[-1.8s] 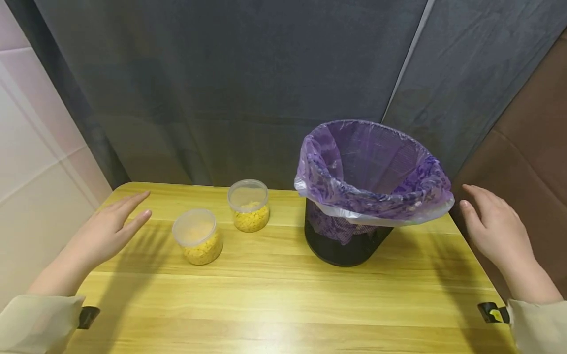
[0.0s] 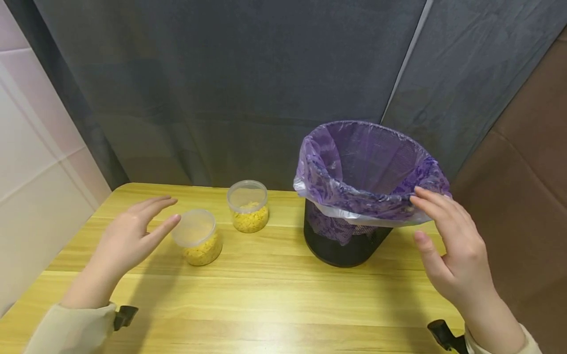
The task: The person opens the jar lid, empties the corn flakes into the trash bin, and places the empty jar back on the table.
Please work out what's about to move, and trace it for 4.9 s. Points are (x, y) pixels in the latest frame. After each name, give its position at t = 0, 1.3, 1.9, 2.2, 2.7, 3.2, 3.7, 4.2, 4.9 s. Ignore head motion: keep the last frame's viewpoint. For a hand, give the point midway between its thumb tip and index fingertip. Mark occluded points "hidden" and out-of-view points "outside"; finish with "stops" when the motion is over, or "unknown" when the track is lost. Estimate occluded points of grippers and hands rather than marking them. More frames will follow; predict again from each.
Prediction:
clear plastic jar of corn flakes: (199, 243) (199, 243) (199, 243) (199, 243) (199, 243) (200, 243) (202, 244) (208, 246) (221, 248)
round translucent jar lid: (193, 228) (193, 228) (193, 228) (193, 228) (193, 228) (195, 227) (197, 228) (203, 229) (216, 231)
left hand: (168, 209) (187, 215) unknown
right hand: (400, 215) (295, 241) (271, 234) (260, 232) (252, 234) (252, 238) (250, 244) stops

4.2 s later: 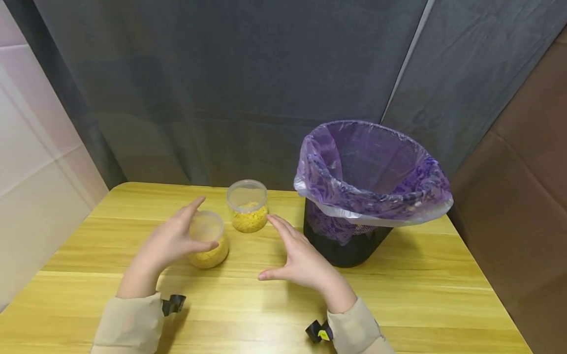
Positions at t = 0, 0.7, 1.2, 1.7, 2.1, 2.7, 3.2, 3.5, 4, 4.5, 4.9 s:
clear plastic jar of corn flakes: (207, 246) (221, 247) (227, 252) (235, 259) (241, 265) (249, 272) (254, 275) (257, 277) (268, 283) (282, 295) (290, 300)
round translucent jar lid: (203, 229) (216, 231) (223, 235) (231, 242) (239, 249) (247, 257) (251, 261) (255, 264) (267, 272) (280, 284) (288, 291)
left hand: (200, 219) (215, 224) (222, 230) (229, 237) (239, 244) (247, 251) (251, 257) (254, 260) (267, 270) (281, 283) (290, 291)
right hand: (252, 243) (251, 246) (250, 248) (246, 254) (245, 256) (242, 262) (244, 264) (247, 265) (258, 273) (271, 283) (278, 290)

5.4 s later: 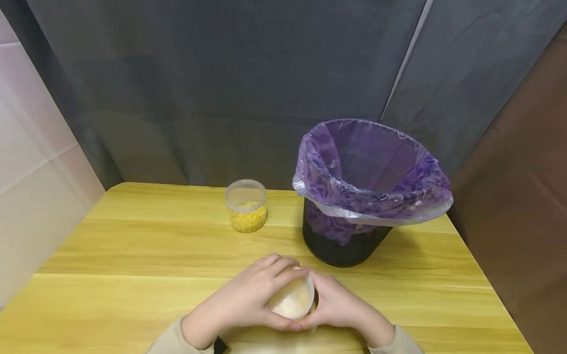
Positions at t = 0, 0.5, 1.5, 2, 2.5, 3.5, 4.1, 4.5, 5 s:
right hand: (279, 294) (278, 295) (280, 297) (282, 300) (283, 302) (284, 305) (285, 295) stops

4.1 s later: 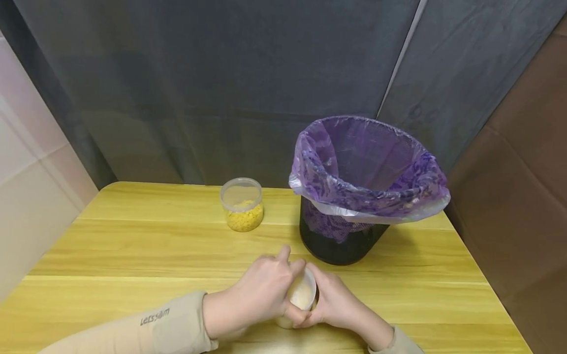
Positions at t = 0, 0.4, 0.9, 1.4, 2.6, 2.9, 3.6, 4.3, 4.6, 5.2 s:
left hand: (291, 290) (286, 291) (280, 294) (280, 300) (286, 298) (289, 293) (281, 299) stops

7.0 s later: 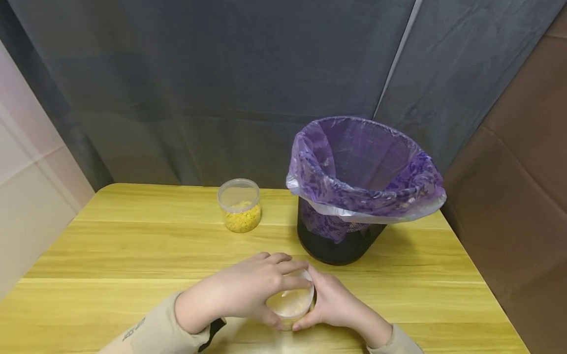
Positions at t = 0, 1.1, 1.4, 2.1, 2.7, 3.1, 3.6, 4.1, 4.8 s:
left hand: (284, 304) (282, 296) (284, 297) (286, 294) (285, 297) (288, 297) (287, 292) (289, 290) (289, 296)

